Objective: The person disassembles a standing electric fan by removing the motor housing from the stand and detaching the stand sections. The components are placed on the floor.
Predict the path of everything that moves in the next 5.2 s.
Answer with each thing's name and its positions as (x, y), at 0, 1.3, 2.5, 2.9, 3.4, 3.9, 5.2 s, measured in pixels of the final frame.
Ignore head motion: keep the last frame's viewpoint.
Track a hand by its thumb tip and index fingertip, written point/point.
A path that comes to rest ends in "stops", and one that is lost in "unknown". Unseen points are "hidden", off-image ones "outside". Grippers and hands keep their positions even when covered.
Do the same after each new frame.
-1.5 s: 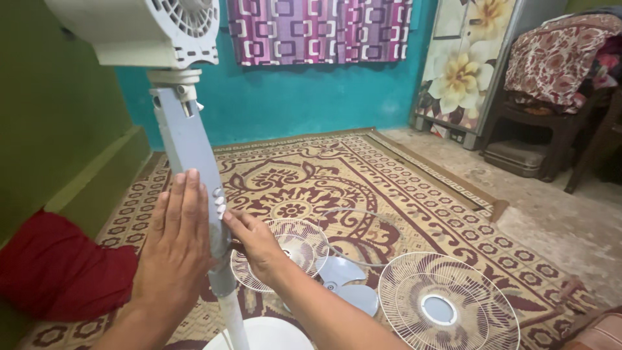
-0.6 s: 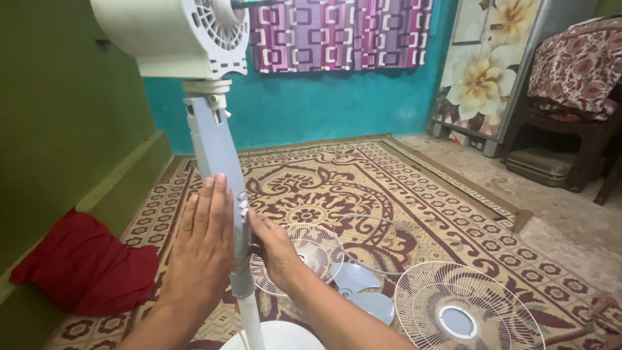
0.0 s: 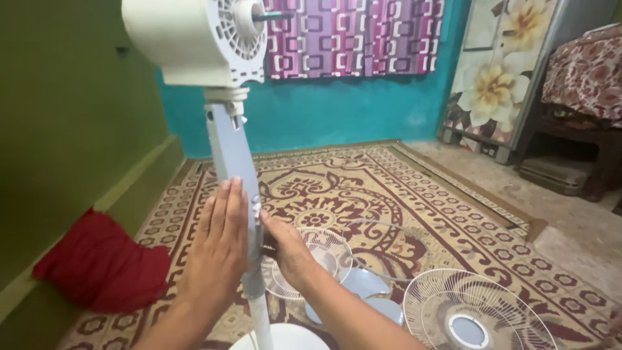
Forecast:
white fan motor housing with grey-blue neck: (226, 121) (226, 121) (220, 111) (224, 120) (230, 106) (236, 119) (240, 119)
left hand: (235, 244)/(238, 188) (238, 257)/(241, 195) (221, 220)/(222, 154) (218, 227)/(226, 162) (240, 217)/(223, 176) (261, 160)/(225, 146) (267, 164)/(231, 160)
right hand: (267, 214)/(252, 225) (259, 190)/(248, 201) (228, 225)/(243, 167) (231, 220)/(248, 155) (231, 207)/(261, 151) (239, 222)/(271, 182) (254, 233)/(252, 205)

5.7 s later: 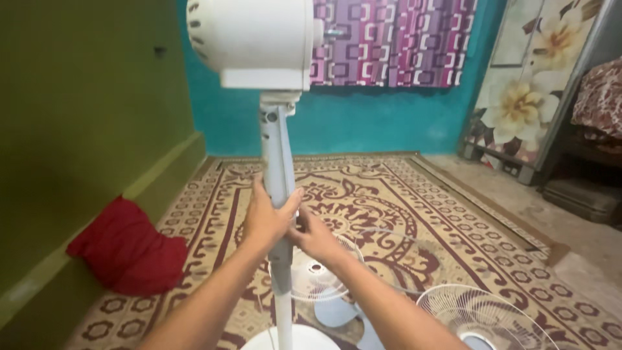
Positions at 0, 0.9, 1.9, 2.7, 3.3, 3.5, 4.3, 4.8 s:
left hand: (301, 191)/(262, 170) (287, 254)/(268, 235) (258, 258)/(258, 254) (251, 274)/(254, 274) (262, 276)/(269, 281) (247, 262)/(247, 266) (251, 261)/(253, 257) (251, 260)/(252, 246)
right hand: (282, 228)/(283, 208) (286, 257)/(293, 222) (257, 191)/(296, 153) (258, 201)/(295, 160) (258, 205)/(295, 167) (257, 204)/(291, 163) (255, 207)/(294, 166) (258, 218)/(267, 176)

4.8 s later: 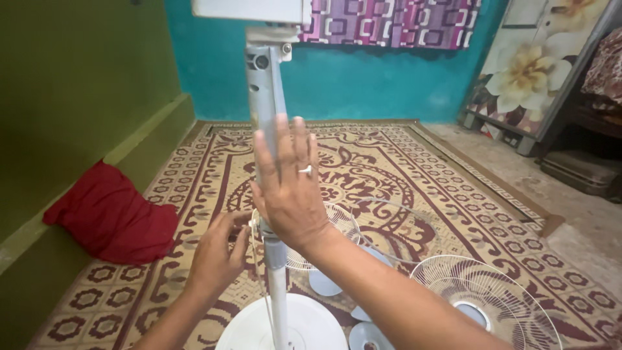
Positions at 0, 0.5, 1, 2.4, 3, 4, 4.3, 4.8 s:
left hand: (246, 229)/(248, 214) (252, 228)/(250, 214) (254, 228)/(251, 200) (249, 215)/(249, 233) (252, 214)/(260, 238) (247, 217)/(250, 246) (246, 218)/(254, 235) (248, 221)/(261, 240)
right hand: (253, 183)/(264, 133) (257, 183)/(253, 134) (257, 182)/(260, 132) (260, 168)/(270, 123) (257, 145)/(296, 99) (252, 147)/(292, 104) stops

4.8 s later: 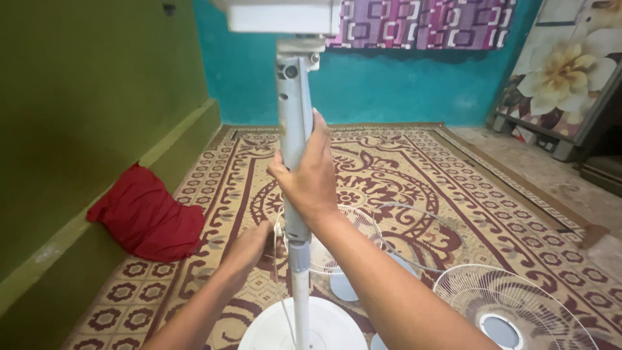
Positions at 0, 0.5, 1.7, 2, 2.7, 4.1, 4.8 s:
white fan stand pole with round base: (301, 315) (301, 315) (301, 315) (301, 315) (301, 315) (301, 315) (299, 297)
left hand: (270, 223)/(283, 242) (272, 219)/(283, 239) (281, 222)/(283, 226) (276, 218)/(281, 235) (272, 219)/(283, 232) (272, 219)/(279, 231) (319, 251)/(299, 223)
right hand: (276, 153)/(316, 109) (280, 153)/(320, 110) (281, 153)/(321, 111) (279, 153)/(321, 110) (277, 152)/(318, 110) (280, 151)/(319, 109) (274, 140)/(308, 121)

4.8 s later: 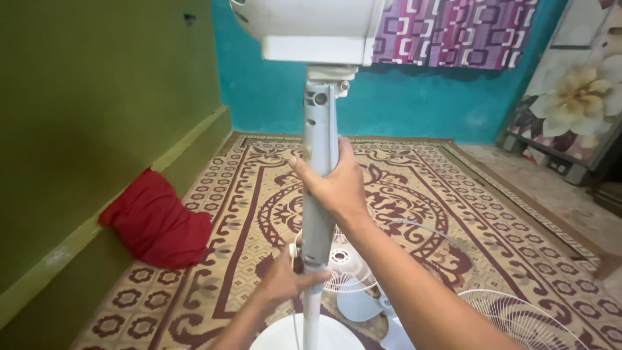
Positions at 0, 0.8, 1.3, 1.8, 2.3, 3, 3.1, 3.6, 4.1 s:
white fan motor housing with grey-blue neck: (320, 107) (325, 113) (326, 117) (327, 117) (332, 124) (333, 121) (332, 122) (331, 118) (339, 117)
white fan stand pole with round base: (311, 329) (312, 318) (314, 310) (315, 313) (314, 316) (313, 320) (314, 319) (319, 312) hidden
left hand: (329, 274)/(309, 242) (338, 268)/(330, 276) (338, 269)/(332, 268) (338, 271)/(331, 267) (338, 278)/(330, 262) (338, 279)/(332, 271) (336, 278)/(332, 270) stops
right hand: (292, 163)/(325, 144) (302, 167)/(322, 139) (306, 173)/(313, 153) (306, 172)/(317, 151) (313, 180)/(310, 156) (310, 175)/(318, 156) (311, 175)/(326, 150) (309, 172)/(324, 150) (313, 173)/(317, 153)

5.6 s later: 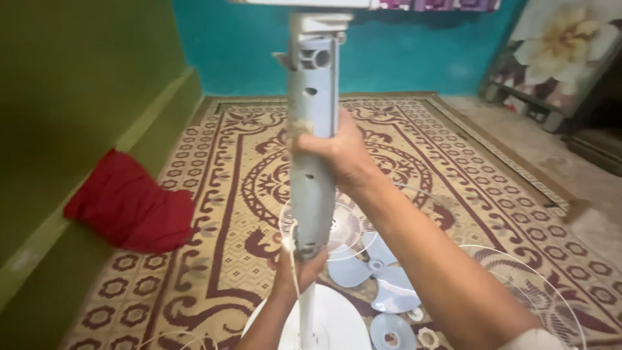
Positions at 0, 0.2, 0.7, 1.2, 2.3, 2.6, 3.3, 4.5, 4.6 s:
white fan motor housing with grey-blue neck: (314, 76) (319, 76) (315, 71) outside (392, 86) (400, 131) (392, 146) (410, 166) (388, 150)
white fan stand pole with round base: (307, 319) (316, 313) (315, 301) (316, 295) (317, 309) (313, 317) (318, 328) stops
left hand: (327, 249)/(321, 244) (322, 251)/(314, 243) (322, 255)/(310, 246) (321, 252)/(318, 254) (317, 244)/(311, 233) (301, 237)/(297, 222) (373, 267)/(338, 197) (386, 343)/(340, 260) (375, 331)/(326, 250)
right hand: (289, 143)/(293, 110) (300, 145)/(288, 112) (300, 142)/(288, 111) (326, 32)/(340, 12) (358, 159)/(366, 135) (363, 199)/(375, 169) (359, 216)/(374, 185) (361, 241)/(383, 214) (341, 234)/(363, 205)

